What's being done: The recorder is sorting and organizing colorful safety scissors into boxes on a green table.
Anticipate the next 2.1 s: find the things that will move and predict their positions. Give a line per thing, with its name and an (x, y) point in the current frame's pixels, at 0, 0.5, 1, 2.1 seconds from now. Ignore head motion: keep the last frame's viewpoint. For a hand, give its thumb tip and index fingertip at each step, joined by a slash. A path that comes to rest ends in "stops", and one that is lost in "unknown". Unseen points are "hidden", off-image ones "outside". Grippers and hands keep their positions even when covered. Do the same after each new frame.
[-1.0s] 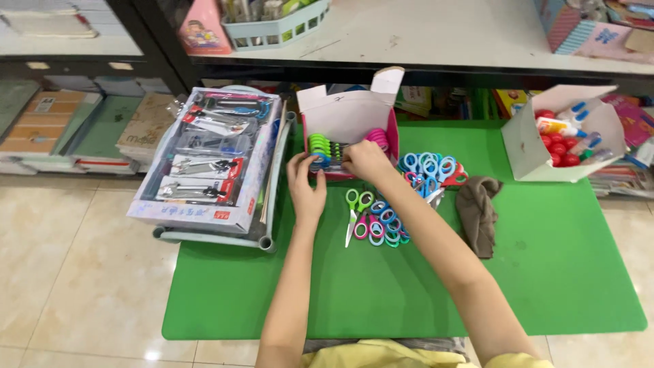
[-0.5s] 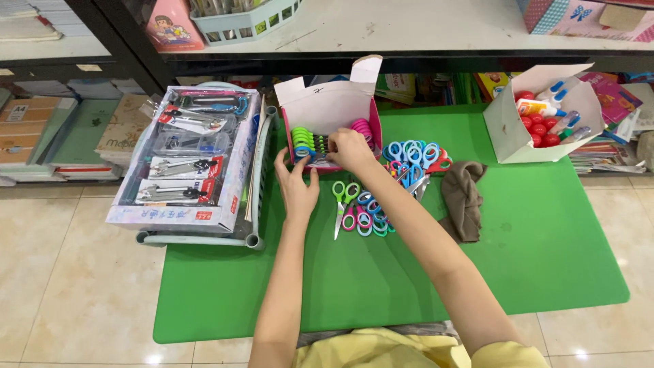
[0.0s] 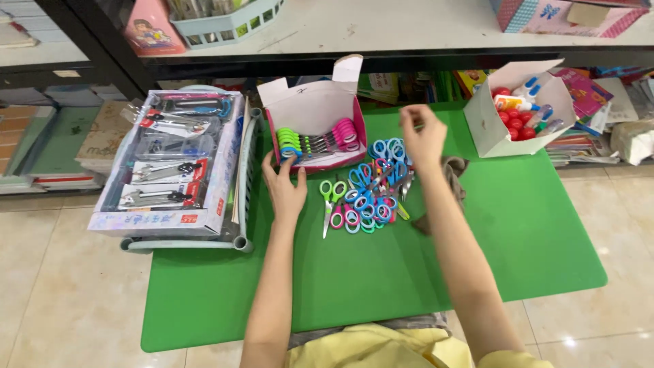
bright blue safety scissors: hidden (404, 173) (412, 172) (354, 151)
left hand: (303, 170)/(294, 157) (304, 169)/(297, 159) (304, 171)/(298, 161) (319, 170)/(313, 159)
right hand: (403, 113)/(402, 110) (426, 170)/(418, 163) (415, 156)/(423, 147) (362, 165)/(362, 160)

